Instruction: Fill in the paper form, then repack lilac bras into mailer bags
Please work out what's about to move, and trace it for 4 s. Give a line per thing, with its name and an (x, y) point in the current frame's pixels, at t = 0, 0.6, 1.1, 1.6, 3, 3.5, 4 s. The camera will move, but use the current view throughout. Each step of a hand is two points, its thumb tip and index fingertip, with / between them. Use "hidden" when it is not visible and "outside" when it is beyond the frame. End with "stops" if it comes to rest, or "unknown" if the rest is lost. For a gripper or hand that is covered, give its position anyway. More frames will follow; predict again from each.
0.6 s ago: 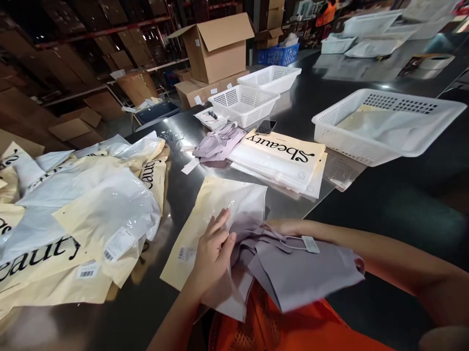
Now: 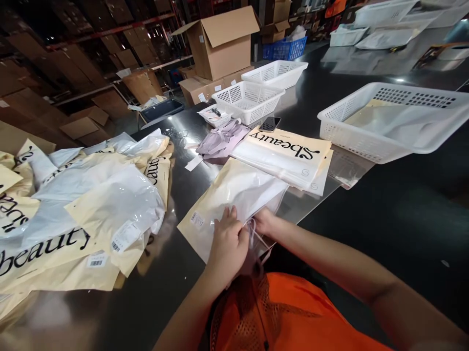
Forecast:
cream and translucent mailer bag: (231, 207) (226, 203) (225, 200) (223, 206) (315, 121) hidden hidden
cream and translucent mailer bag: (117, 214) (117, 214) (117, 214) (117, 214) (117, 214) (117, 214) (96, 217)
left hand: (241, 227)/(246, 237) (221, 207)/(214, 219) (225, 219)/(219, 228) (200, 257)/(201, 274) unknown

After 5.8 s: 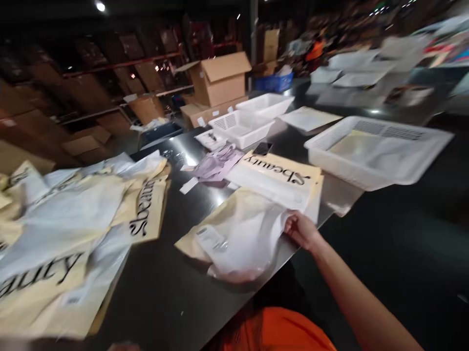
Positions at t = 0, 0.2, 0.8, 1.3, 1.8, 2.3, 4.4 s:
cream and translucent mailer bag: hidden (237, 236) (221, 248) (197, 264) (193, 251) (197, 250) (212, 234)

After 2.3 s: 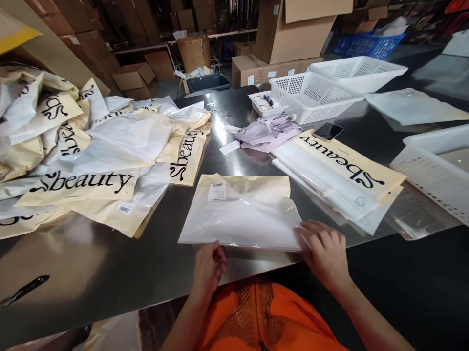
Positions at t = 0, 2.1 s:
cream and translucent mailer bag: (242, 213) (265, 204)
left hand: (219, 239)/(220, 253) (239, 270)/(243, 262)
right hand: (308, 239)/(297, 231) (275, 252)/(271, 251)

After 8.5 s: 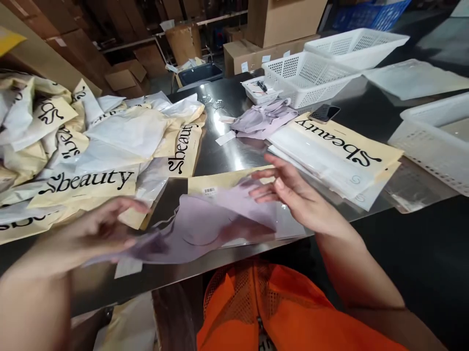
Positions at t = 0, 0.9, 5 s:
cream and translucent mailer bag: (227, 185) (227, 185) (265, 196)
lilac bra: (205, 222) (225, 214) hidden
left hand: (138, 248)/(146, 212) (251, 242)/(234, 203) (253, 224)/(245, 233)
right hand: (279, 176)/(268, 155) (267, 211)/(277, 188) unknown

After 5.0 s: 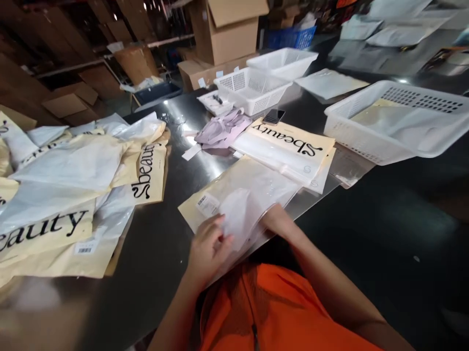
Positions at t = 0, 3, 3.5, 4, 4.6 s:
cream and translucent mailer bag: (236, 203) (354, 72) stops
cream and translucent mailer bag: (70, 171) (69, 170) (208, 203) (220, 205) (247, 191)
left hand: (226, 236)/(221, 246) (152, 184)/(153, 186) unknown

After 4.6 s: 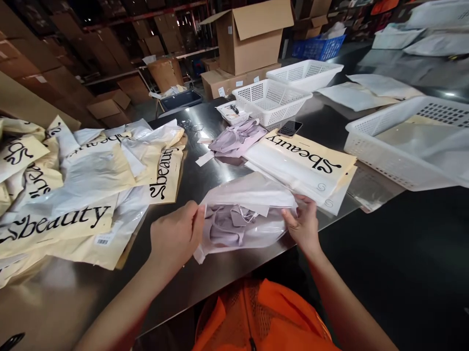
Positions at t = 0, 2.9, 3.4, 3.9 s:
lilac bra: (231, 226) (217, 213) stops
clear plastic bra straps: hidden (268, 192) (251, 205) (225, 220)
right hand: (278, 208)/(294, 198) (293, 165)/(275, 172) (256, 191)/(249, 196) (246, 201)/(250, 204)

